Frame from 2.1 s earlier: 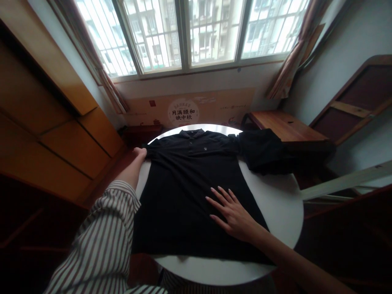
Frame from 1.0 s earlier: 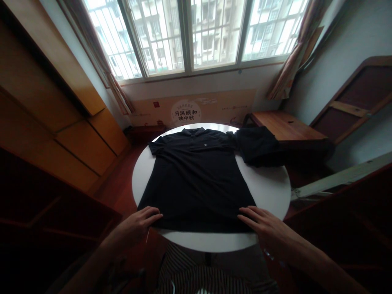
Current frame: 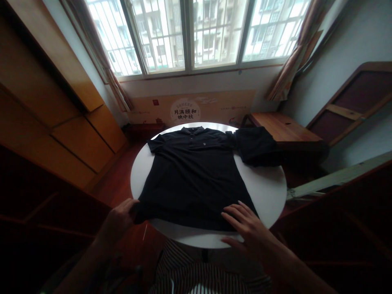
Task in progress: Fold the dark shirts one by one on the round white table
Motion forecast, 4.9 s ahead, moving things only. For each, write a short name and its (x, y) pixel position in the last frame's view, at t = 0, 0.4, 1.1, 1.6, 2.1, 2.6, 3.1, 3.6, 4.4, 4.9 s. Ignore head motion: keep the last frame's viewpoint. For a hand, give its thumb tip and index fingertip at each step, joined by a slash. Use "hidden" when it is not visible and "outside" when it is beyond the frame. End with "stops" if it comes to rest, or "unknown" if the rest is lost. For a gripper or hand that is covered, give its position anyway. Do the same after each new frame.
black polo shirt: (196, 177) (197, 176) (196, 176) (197, 179) (196, 182) (197, 184) (199, 187) (200, 185) (200, 181) (200, 179)
left hand: (136, 208)/(140, 207) (133, 204)/(131, 211) (129, 216)/(135, 203) (122, 221)/(120, 218) (126, 230)/(121, 229) (143, 204)/(140, 205) (187, 146)/(185, 142) (190, 141)/(188, 137) (182, 133)/(179, 130) (187, 130)/(185, 132)
right hand: (224, 236)/(220, 215) (204, 223)/(201, 218) (267, 217)/(244, 201) (275, 221)/(250, 210) (275, 235)/(250, 219) (246, 196)/(240, 193) (200, 145)/(198, 142) (196, 141)/(197, 139) (205, 132)/(209, 130) (204, 131)/(204, 129)

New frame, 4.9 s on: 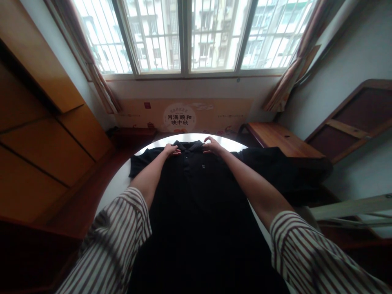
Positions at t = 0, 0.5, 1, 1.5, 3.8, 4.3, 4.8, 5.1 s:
black polo shirt: (196, 211) (194, 209) (190, 213) hidden (191, 217) stops
left hand: (181, 144)/(178, 145) (176, 145)/(176, 138) (176, 168)/(174, 161) (177, 172)/(174, 164) (141, 155)/(139, 151) (158, 156)/(159, 158) (155, 152)/(154, 152) (157, 151)/(157, 150)

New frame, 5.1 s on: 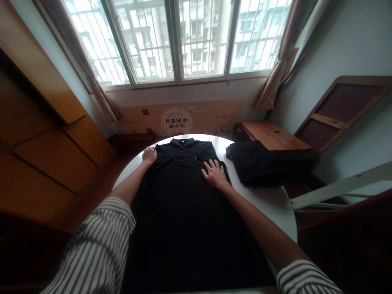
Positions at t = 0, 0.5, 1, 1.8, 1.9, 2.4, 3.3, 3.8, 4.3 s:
black polo shirt: (189, 207) (189, 206) (185, 207) (186, 207) (187, 207) (187, 209) (189, 214) (189, 216) (190, 208)
left hand: (156, 152)/(156, 150) (156, 261)/(164, 231) (107, 289)/(127, 275) outside/(113, 280) outside/(113, 281) outside/(113, 279) outside (122, 231)/(120, 237) (157, 150)/(154, 151)
right hand: (202, 170)/(205, 163) (204, 211)/(198, 197) (253, 278)/(239, 265) (287, 282)/(261, 272) (289, 282)/(261, 272) (305, 274)/(275, 264) (304, 284)/(277, 281) (257, 234)/(253, 232) (208, 146)/(213, 145)

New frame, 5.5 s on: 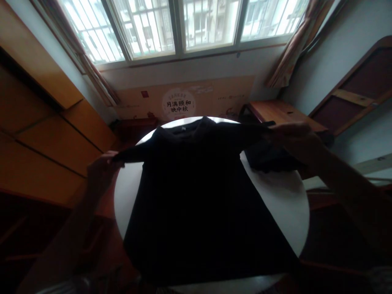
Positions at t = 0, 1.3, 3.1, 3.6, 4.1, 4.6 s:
black polo shirt: (199, 196) (194, 184) (192, 176) (192, 172) (198, 200) (196, 194)
left hand: (122, 164)/(119, 160) (150, 150)/(146, 149) (182, 181)/(180, 176) (143, 214)/(158, 208) (153, 235)/(153, 236) (151, 160)/(149, 157)
right hand: (264, 138)/(263, 134) (228, 142)/(230, 137) (212, 176)/(211, 172) (266, 209)/(248, 206) (246, 220)/(243, 216) (219, 181)/(217, 168)

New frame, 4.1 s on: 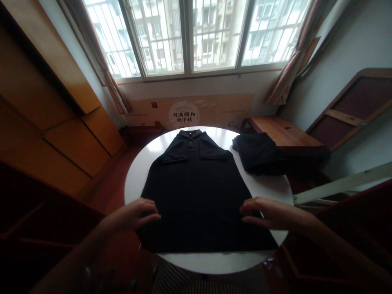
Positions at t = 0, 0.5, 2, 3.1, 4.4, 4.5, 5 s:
left hand: (159, 216)/(158, 218) (159, 160)/(156, 157) (154, 139)/(158, 143) (179, 153)/(180, 151) (158, 238)/(162, 223) (147, 254)/(161, 235) (128, 250)/(136, 256)
right hand: (237, 209)/(235, 208) (217, 180)/(216, 169) (229, 133)/(228, 132) (211, 138)/(213, 133) (244, 231)/(240, 214) (247, 247)/(239, 226) (264, 239)/(249, 242)

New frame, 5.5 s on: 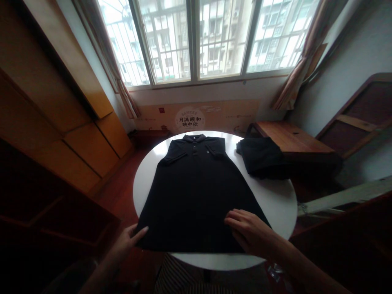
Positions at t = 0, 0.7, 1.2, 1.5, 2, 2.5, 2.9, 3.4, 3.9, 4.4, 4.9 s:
black polo shirt: (199, 193) (206, 194) (210, 195) (220, 197) (222, 200) (226, 203) (228, 202) (228, 194) (226, 192) (226, 191) (228, 194)
left hand: (148, 227)/(148, 232) (154, 160)/(153, 166) (178, 150)/(174, 149) (202, 132)/(201, 129) (222, 141)/(223, 142) (227, 165)/(221, 173) (229, 171)/(226, 178) (260, 215)/(248, 208) (263, 223)/(251, 213) stops
right hand: (234, 230)/(226, 231) (168, 221)/(161, 214) (195, 200)/(189, 203) (239, 206)/(231, 197) (266, 230)/(263, 219) (229, 147)/(230, 148) (221, 143)/(223, 143) (219, 143)/(222, 143) (220, 138)/(221, 140) (217, 137)/(220, 136) (221, 144)/(224, 144)

